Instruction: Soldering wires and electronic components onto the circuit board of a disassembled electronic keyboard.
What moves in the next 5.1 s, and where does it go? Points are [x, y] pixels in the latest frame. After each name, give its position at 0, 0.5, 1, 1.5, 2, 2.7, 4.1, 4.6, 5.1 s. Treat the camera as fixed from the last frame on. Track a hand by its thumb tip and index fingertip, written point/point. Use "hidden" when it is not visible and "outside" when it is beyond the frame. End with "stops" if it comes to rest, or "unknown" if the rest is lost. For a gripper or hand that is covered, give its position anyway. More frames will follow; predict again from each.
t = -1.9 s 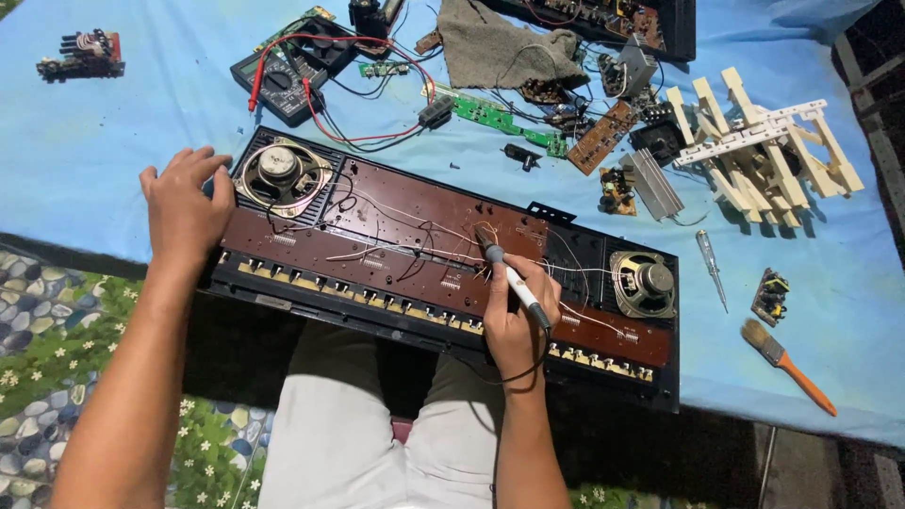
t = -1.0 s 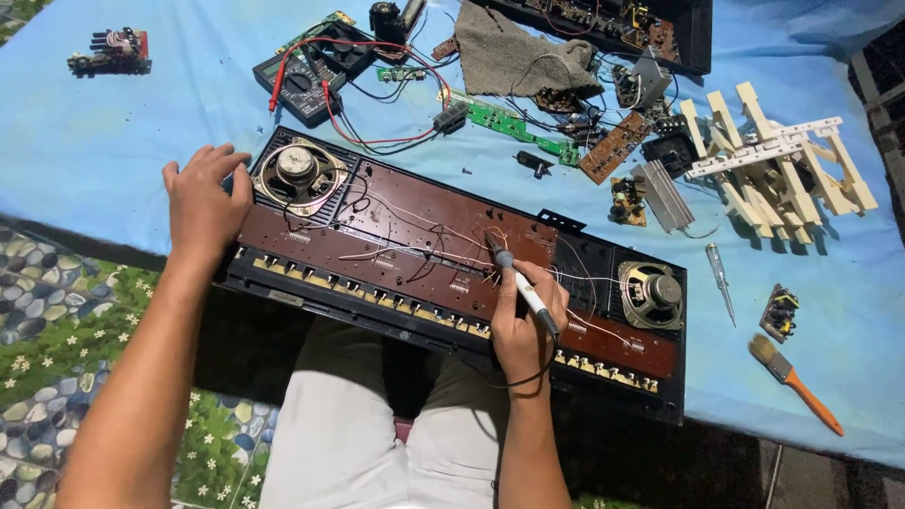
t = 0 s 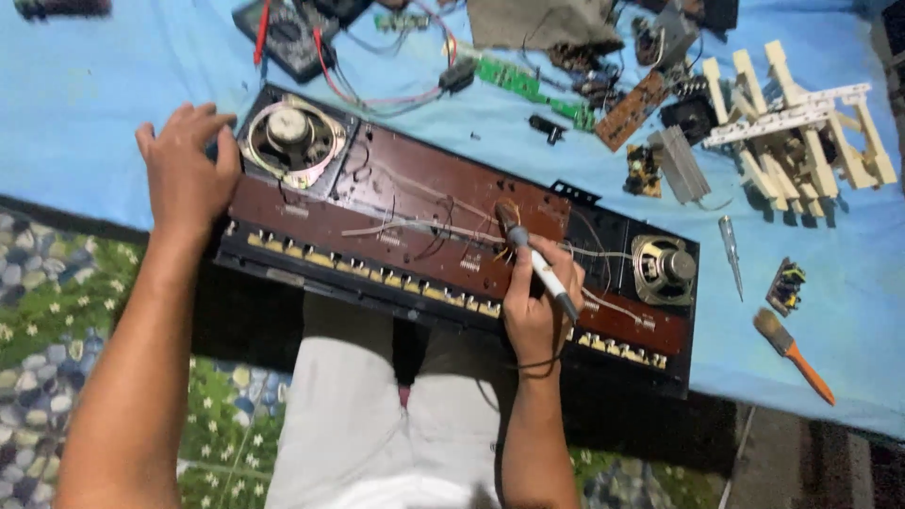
white and grey corded soldering iron: [539, 263] [535, 266] [536, 268] [535, 269] [538, 269] [552, 373] [644, 472] [581, 398] [562, 365]
left hand: [226, 137]/[229, 122] [227, 144]/[233, 131] [227, 148]/[234, 134] [226, 148]/[233, 136] [225, 149]/[234, 137] [225, 152]/[234, 138] [201, 149]/[204, 124] [356, 380]/[359, 355] [446, 354]/[434, 342]
right hand: [523, 252]/[530, 242] [520, 253]/[526, 244] [518, 255]/[528, 246] [519, 256]/[527, 247] [519, 256]/[529, 247] [536, 356]/[547, 352] [650, 483]/[664, 466] [574, 384]/[578, 378] [552, 345]/[556, 336]

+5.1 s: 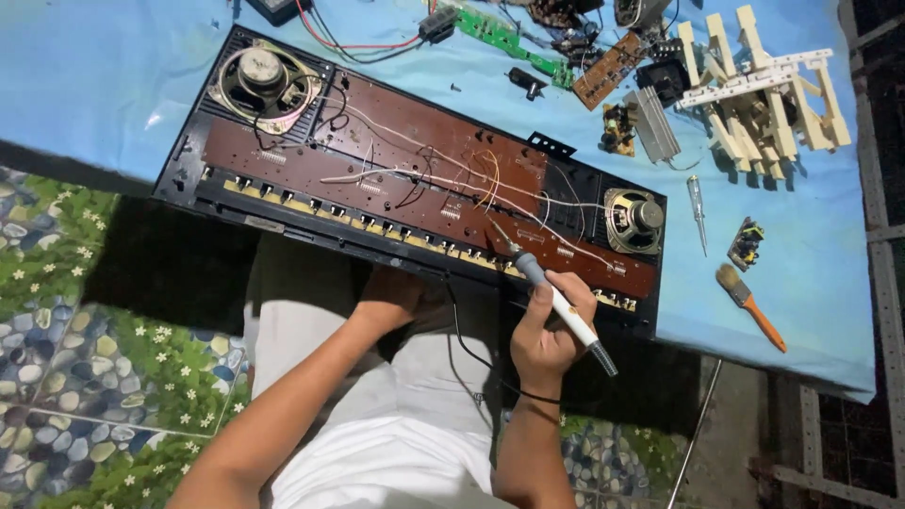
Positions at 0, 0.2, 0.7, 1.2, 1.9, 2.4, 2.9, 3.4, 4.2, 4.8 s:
white and grey corded soldering iron: [556, 298] [556, 290] [553, 286] [544, 286] [540, 283] [544, 287] stops
left hand: [433, 298]/[420, 286] [435, 294]/[424, 282] [424, 294]/[417, 284] [390, 302]/[386, 292] [381, 322]/[379, 314] [424, 317]/[421, 311] [443, 340]/[445, 330] [466, 398]/[450, 386] [403, 343]/[412, 322] [400, 362]/[410, 351]
right hand: [547, 279]/[551, 272] [549, 275]/[552, 268] [545, 272]/[547, 264] [536, 270]/[540, 264] [528, 270]/[534, 264] [531, 270]/[536, 264] [534, 275]/[540, 269] [534, 276]/[542, 269] [529, 277]/[537, 269] [528, 275]/[532, 269]

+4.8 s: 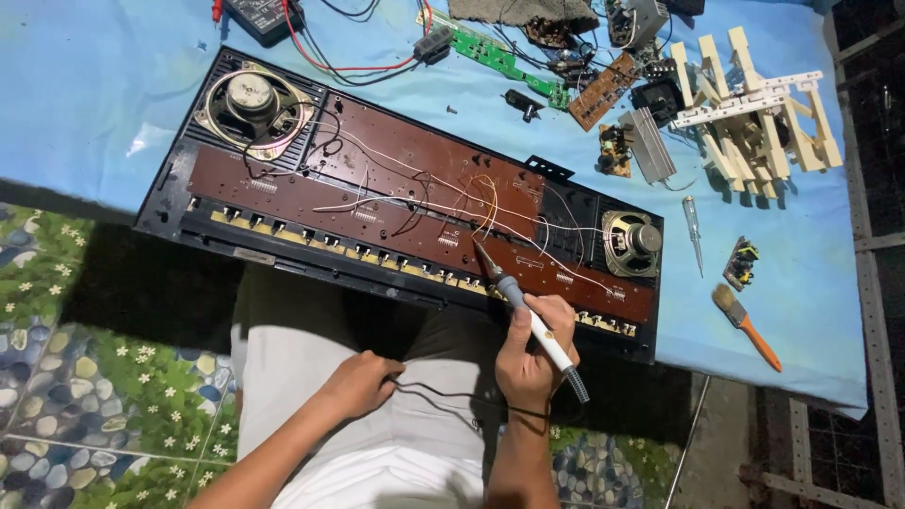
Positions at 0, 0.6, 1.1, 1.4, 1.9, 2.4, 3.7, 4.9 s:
left hand: [390, 388]/[399, 375] [384, 365]/[385, 370] [379, 367]/[382, 365] [341, 372]/[377, 353] [288, 315]/[309, 329] [400, 354]/[393, 365] [398, 353]/[399, 358] [396, 328]/[401, 306]

